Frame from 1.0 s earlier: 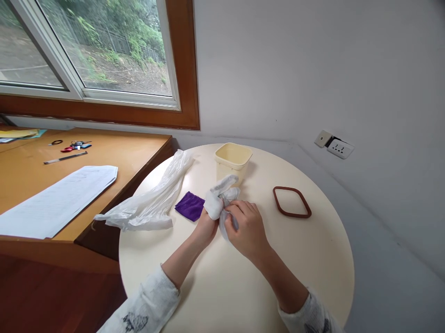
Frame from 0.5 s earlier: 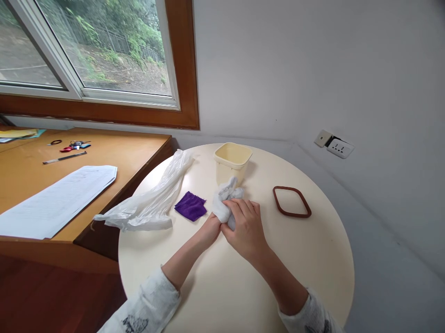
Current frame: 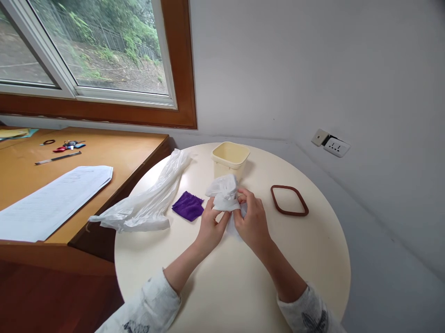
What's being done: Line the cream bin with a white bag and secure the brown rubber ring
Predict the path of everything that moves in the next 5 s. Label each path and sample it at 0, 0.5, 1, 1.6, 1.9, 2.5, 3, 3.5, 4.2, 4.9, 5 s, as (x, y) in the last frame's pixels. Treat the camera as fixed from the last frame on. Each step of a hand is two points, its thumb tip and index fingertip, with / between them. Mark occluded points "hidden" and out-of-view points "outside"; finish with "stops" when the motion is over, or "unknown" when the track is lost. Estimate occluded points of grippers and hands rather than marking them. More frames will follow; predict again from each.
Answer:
crumpled white plastic bag: (225, 195) (236, 209) (238, 207) (237, 208) (234, 209) (234, 210) (233, 212) (237, 212) (232, 213) stops
left hand: (230, 210)/(236, 205) (234, 225)/(234, 225) (232, 213)/(233, 218) (230, 222)/(225, 228) (224, 208)/(225, 216) (228, 219)/(224, 211) (222, 214)/(223, 209) (227, 226)/(231, 213) (219, 212)/(222, 208) (224, 219)/(224, 210) (223, 218)/(223, 211)
right hand: (239, 207)/(235, 194) (248, 204)/(238, 191) (247, 206)/(241, 207) (249, 204)/(238, 192) (249, 208)/(238, 203) (244, 208)/(240, 207) (243, 204)/(240, 203) (250, 204)/(242, 199) (244, 211)/(235, 203) (248, 207)/(238, 200) (248, 208)/(239, 198)

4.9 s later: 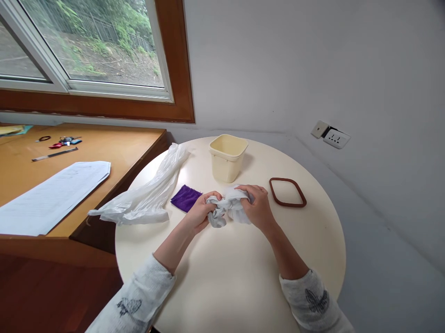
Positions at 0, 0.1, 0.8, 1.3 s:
left hand: (220, 210)/(220, 202) (220, 209)/(219, 203) (206, 209)/(211, 204) (213, 210)/(216, 206)
right hand: (244, 198)/(234, 192) (245, 199)/(235, 190) (234, 210)/(224, 199) (227, 216)/(216, 204)

